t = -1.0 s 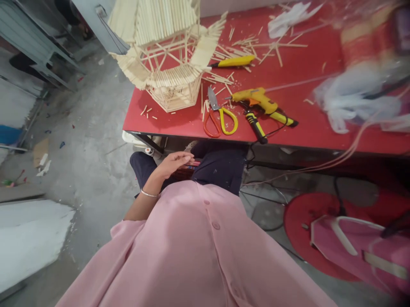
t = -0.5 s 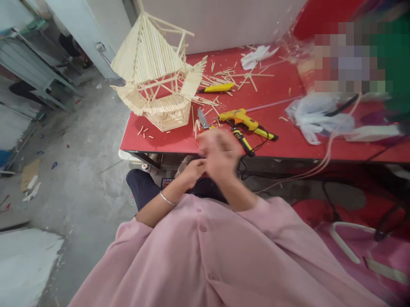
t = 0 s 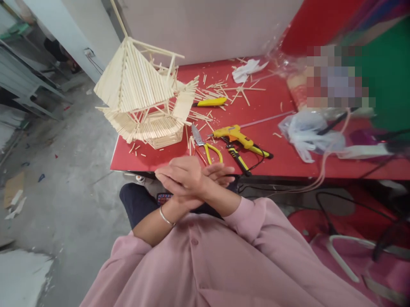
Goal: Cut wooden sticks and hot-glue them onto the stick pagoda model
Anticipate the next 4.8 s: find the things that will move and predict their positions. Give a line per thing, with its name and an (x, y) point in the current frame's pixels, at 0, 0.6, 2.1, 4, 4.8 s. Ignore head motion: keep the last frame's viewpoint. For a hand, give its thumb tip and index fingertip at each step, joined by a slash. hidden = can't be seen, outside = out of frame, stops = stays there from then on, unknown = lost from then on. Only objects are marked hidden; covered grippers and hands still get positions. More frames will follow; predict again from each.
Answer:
smartphone: (340, 85) (340, 85) (236, 130) (349, 73) (344, 78)
left hand: (206, 165)/(225, 168) (222, 129)/(223, 132) (246, 112)/(233, 115) (197, 138)/(202, 145) (152, 148)/(147, 143)

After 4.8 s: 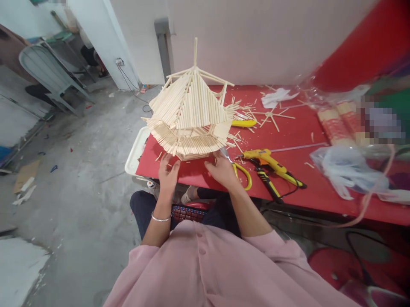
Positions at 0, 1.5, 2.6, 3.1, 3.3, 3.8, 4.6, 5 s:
yellow hot glue gun: (266, 159) (266, 159) (266, 159) (266, 159) (266, 159) (266, 159) (264, 156) (297, 160)
short wooden stick piece: hidden (161, 159) (186, 165) (179, 171) (171, 172) (178, 176) hidden hidden
left hand: (180, 160)/(174, 154) (160, 162)/(162, 162) (183, 167)/(186, 166) (179, 169)/(179, 167) (171, 171)/(170, 168) (175, 172)/(174, 170) (209, 169)/(212, 168) (210, 169)/(214, 168)
right hand: (207, 160)/(206, 153) (207, 171)/(203, 164) (192, 170)/(186, 166) (185, 178)/(179, 170) (177, 182)/(170, 174) (189, 186)/(180, 180) (275, 171)/(278, 159) (311, 172)/(315, 161)

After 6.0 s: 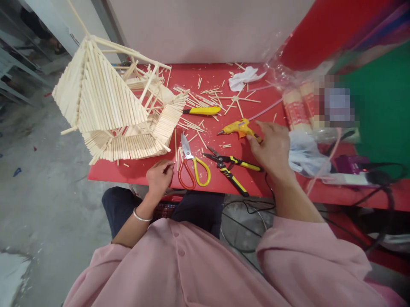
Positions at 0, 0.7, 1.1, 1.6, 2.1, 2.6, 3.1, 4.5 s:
black and yellow pliers: (225, 165) (225, 165) (225, 165) (222, 162) (225, 162) (233, 163) (218, 168) (213, 165)
short wooden stick piece: hidden hidden hidden (168, 170) (160, 166) (164, 164) (163, 165) (48, 139)
left hand: (170, 166)/(175, 164) (168, 163)/(173, 161) (169, 162)/(171, 160) (166, 164)/(167, 165) (163, 166)/(162, 162) (165, 165)/(163, 162) (161, 163)/(162, 165) (47, 144)/(52, 140)
right hand: (246, 135)/(250, 124) (207, 126)/(209, 129) (209, 144)/(210, 141) (226, 170)/(229, 162) (222, 171)/(235, 157) (222, 169)/(234, 161) (223, 185)/(199, 166) (210, 173)/(227, 152)

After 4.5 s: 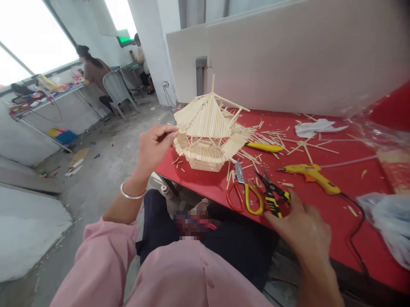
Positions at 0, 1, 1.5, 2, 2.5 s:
yellow hot glue gun: (311, 174) (311, 174) (284, 156) (252, 135) (214, 110)
black and yellow pliers: (273, 194) (281, 197) (277, 201) (277, 201) hidden
left hand: (176, 133)/(180, 132) (180, 132)/(183, 135) (174, 125)/(177, 125) (177, 130)/(179, 130) (175, 134)/(178, 133)
right hand: (266, 204)/(291, 190) (275, 203)/(283, 195) unknown

